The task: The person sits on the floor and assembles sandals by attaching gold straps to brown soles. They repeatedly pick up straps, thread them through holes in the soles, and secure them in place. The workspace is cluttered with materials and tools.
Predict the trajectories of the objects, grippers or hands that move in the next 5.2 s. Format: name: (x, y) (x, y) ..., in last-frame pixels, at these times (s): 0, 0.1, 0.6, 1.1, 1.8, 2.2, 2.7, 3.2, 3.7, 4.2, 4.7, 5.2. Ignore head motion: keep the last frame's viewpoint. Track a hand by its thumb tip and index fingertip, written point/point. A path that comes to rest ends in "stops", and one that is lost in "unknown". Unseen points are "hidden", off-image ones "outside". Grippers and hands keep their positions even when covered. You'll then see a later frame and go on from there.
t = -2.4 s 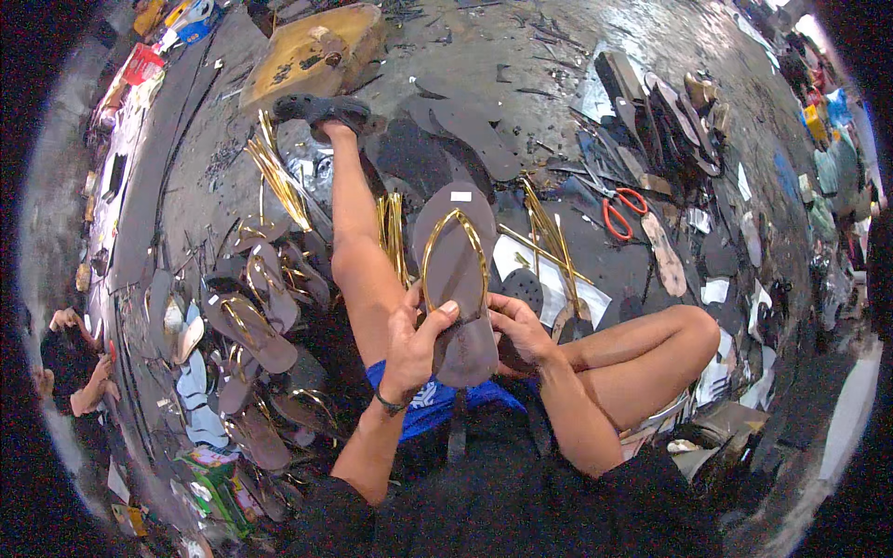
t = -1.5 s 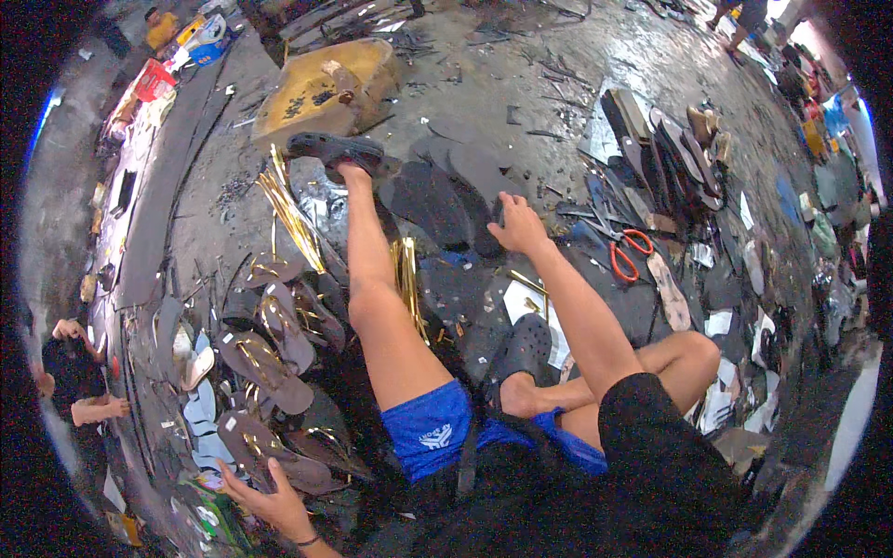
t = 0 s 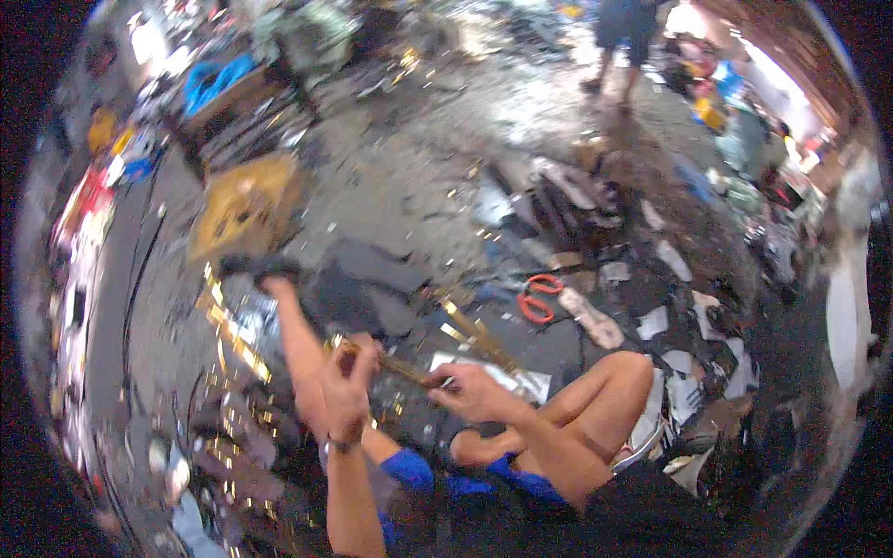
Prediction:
brown sandal sole: (398, 502) (398, 502) (398, 502) (398, 502) (381, 481) (380, 475) (384, 470) (412, 454) (380, 395) (360, 370) (373, 374) (383, 422)
pair of gold straps: (398, 367) (361, 371) (393, 385) (419, 414) (417, 449) (428, 458) (446, 448) (467, 418) (427, 370) (402, 334) (419, 353) (418, 387)
left hand: (368, 352)/(363, 345) (304, 343)/(289, 324) (351, 365)/(332, 340) (380, 383)/(369, 367) (367, 472)/(341, 459) (382, 486)/(366, 478) (390, 477)/(377, 461) (432, 487)/(404, 474) (402, 440)/(376, 427) (396, 422)/(373, 406) (407, 428)/(379, 408) (375, 471)/(357, 446)
right hand: (425, 400)/(421, 387) (458, 391)/(456, 381) (437, 403)/(426, 399) (413, 407)/(407, 392) (378, 462)/(375, 453) (382, 471)/(389, 456) (393, 467)/(400, 459) (425, 419)/(417, 409) (419, 375)/(412, 360) (414, 403)/(417, 397) (412, 414)/(417, 404) (445, 353)/(439, 341)

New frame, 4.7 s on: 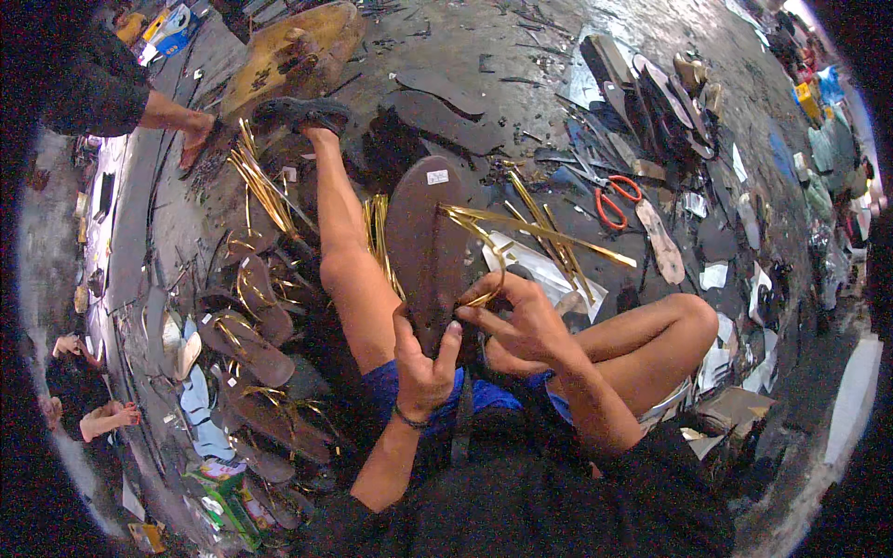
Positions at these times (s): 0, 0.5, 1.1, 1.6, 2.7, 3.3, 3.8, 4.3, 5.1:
brown sandal sole: (428, 251) (425, 309) (413, 372) (393, 353) (375, 299) (251, 444) stops
pair of gold straps: (491, 237) (485, 281) (436, 382) (420, 339) (365, 271) (243, 448) stops
brown sandal sole: (444, 123) (444, 123) (444, 123) (444, 123) (444, 123) (361, 241) (396, 380) (398, 401) (398, 401)
pair of gold straps: hidden hidden hidden hidden hidden (537, 230) (541, 231) (446, 283) (427, 321)
left hand: (455, 326)/(426, 293) (403, 367)/(389, 333) (419, 377)/(413, 355) (407, 359)/(395, 330) (373, 324)/(355, 297) (313, 348)/(279, 332) (383, 348)/(335, 321) (431, 241)/(416, 214) (405, 258)/(389, 230)
right hand: (465, 309)/(473, 297) (519, 243)/(515, 227) (440, 356)/(440, 342) (451, 344)/(460, 300) (417, 318)/(405, 311) (425, 267)/(421, 243) (540, 240)/(549, 232) (463, 302)/(456, 286) (458, 335)/(444, 320)

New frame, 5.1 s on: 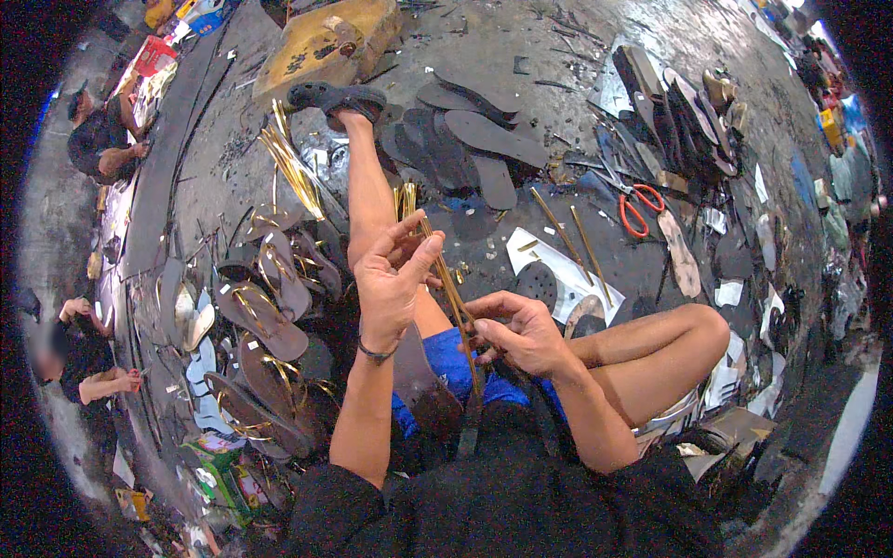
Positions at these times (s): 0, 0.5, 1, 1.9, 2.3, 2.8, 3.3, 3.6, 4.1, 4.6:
brown sandal sole: (421, 384) (421, 384) (401, 351) (431, 365) (434, 365) (433, 358) (448, 370) (449, 332) (408, 298) (414, 270)
pair of gold straps: (453, 300) (476, 296) (473, 344) (527, 360) (530, 364) (505, 364) (507, 375) (517, 339) (439, 233) (481, 247)
left hand: (433, 242)/(418, 215) (421, 292)/(403, 266) (410, 343)/(378, 316) (437, 364)/(418, 342) (441, 368)/(422, 345) (437, 362)/(428, 344) (464, 377)/(451, 358) (471, 357)/(455, 338) (437, 323)/(425, 301) (453, 332)/(398, 277)
right hand: (477, 324)/(464, 308) (452, 296)/(450, 274) (429, 339)/(430, 326) (462, 358)/(465, 341) (464, 361)/(472, 345) (460, 351)/(463, 338) (488, 366)/(491, 358) (506, 332)/(505, 321) (511, 294)/(510, 283) (474, 315)/(483, 302)

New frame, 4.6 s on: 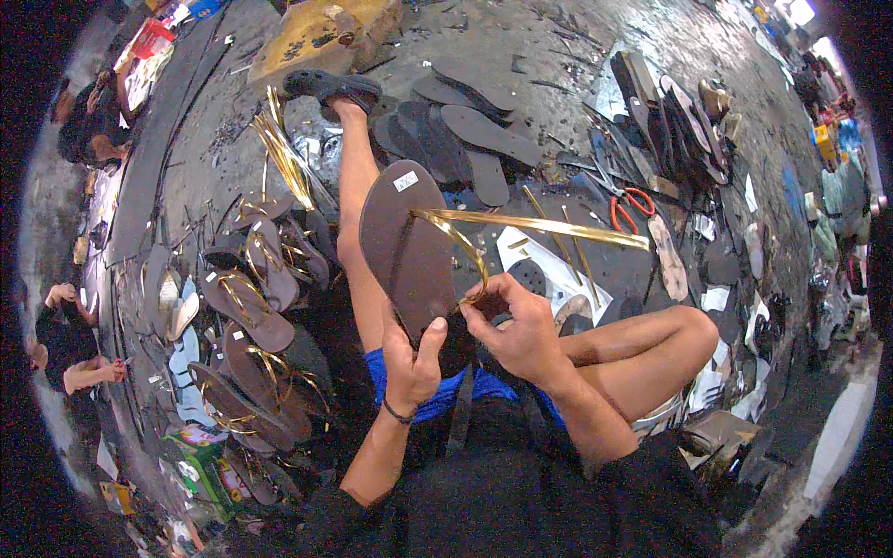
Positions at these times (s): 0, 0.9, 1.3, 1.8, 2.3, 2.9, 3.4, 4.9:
brown sandal sole: (412, 258) (443, 295) (407, 338) (430, 356) (432, 353) (433, 357) (489, 316) (237, 394)
pair of gold straps: (481, 237) (536, 268) (437, 356) (458, 377) (458, 377) (460, 381) (506, 287) (235, 379)
brown sandal sole: (491, 135) (491, 135) (491, 135) (491, 135) (491, 135) (491, 135) (491, 135) (370, 308)
left hand: (445, 325)/(390, 267) (419, 359)/(408, 314) (404, 334)/(397, 322) (436, 362)/(429, 330) (438, 363)/(433, 328) (443, 366)/(437, 328) (443, 366)/(440, 321) (365, 283)/(330, 260)
right hand: (467, 308)/(476, 295) (533, 252)/(528, 239) (446, 339)/(446, 326) (459, 356)/(464, 343) (461, 350)/(468, 342) (467, 360)/(470, 337) (542, 272)/(539, 258) (434, 273)/(434, 264)

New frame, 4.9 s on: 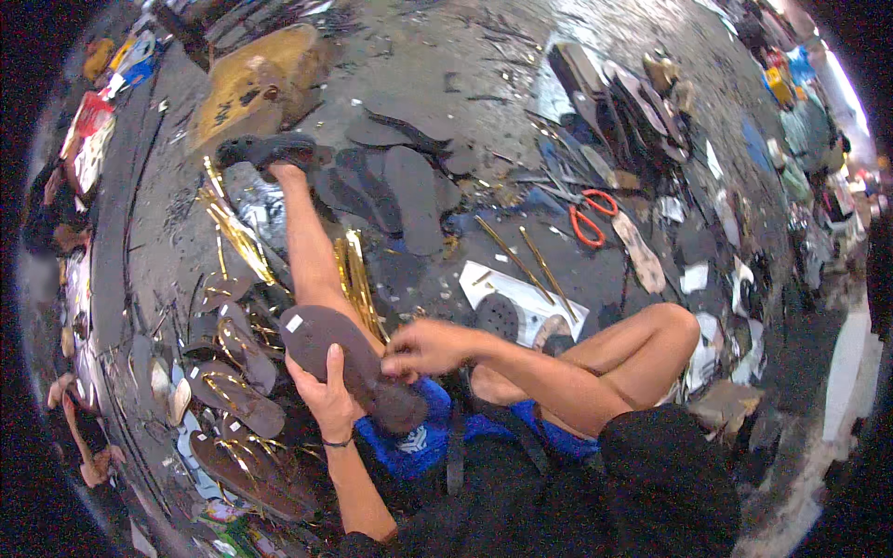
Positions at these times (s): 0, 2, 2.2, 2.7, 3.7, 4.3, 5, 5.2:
brown sandal sole: (352, 365) (382, 409) (391, 381) (401, 379) (452, 395) (395, 373) (371, 310) (357, 304)
pair of gold straps: (530, 268) (430, 369) (450, 391) (475, 379) (485, 397) (470, 351) (433, 345) (420, 345)
left hand: (338, 357)/(299, 338) (369, 399)/(325, 378) (378, 406)/(345, 378) (398, 413)/(374, 388) (437, 431)/(426, 421) (386, 442)/(380, 419) (413, 394)/(362, 357) (411, 392)/(374, 358)
right hand: (403, 331)/(402, 319) (411, 374)/(408, 363) (392, 398)/(394, 385) (409, 397)/(416, 381) (469, 411)/(457, 400) (495, 329)/(498, 321) (436, 377)/(446, 368) (434, 380)/(442, 374)

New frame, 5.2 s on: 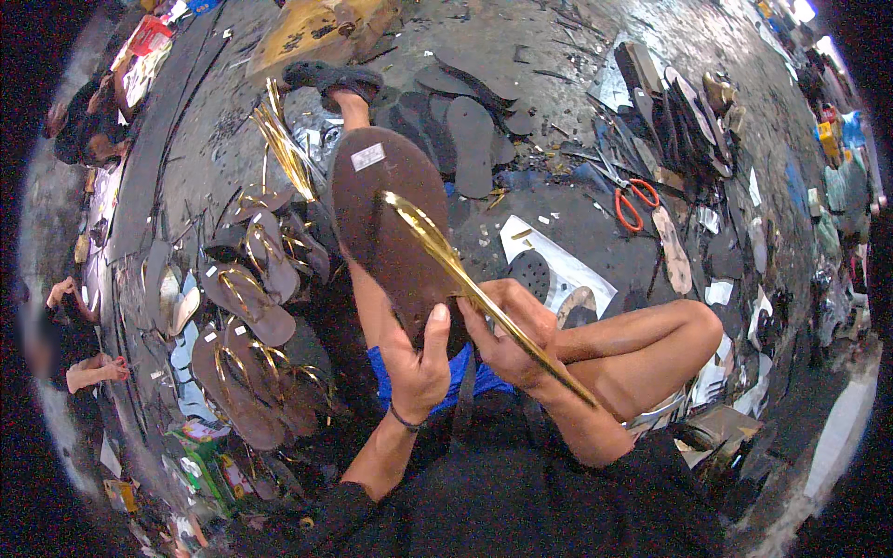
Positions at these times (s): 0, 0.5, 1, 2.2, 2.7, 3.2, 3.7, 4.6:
brown sandal sole: (395, 234) (414, 240) (438, 270) (423, 348) (482, 321) (481, 308) (403, 240) (261, 381)
pair of gold straps: (458, 268) (480, 255) (506, 275) (445, 365) (490, 291) (488, 278) (398, 212) (259, 366)
orange-handled scissors: (622, 190) (622, 190) (622, 190) (622, 190) (622, 190) (622, 190) (617, 190) (426, 280)
left hand: (440, 312)/(409, 273) (449, 311)/(397, 261) (425, 326)/(416, 299) (418, 347)/(407, 313) (451, 361)/(460, 352) (498, 336)/(483, 303) (400, 256)/(390, 237) (358, 259)/(378, 239)
right hand: (465, 305)/(475, 299) (464, 309)/(468, 289) (496, 275)/(504, 241) (446, 348)/(456, 310) (482, 265)/(480, 245) (476, 247)/(483, 214) (616, 202)/(627, 189) (419, 292)/(449, 287)

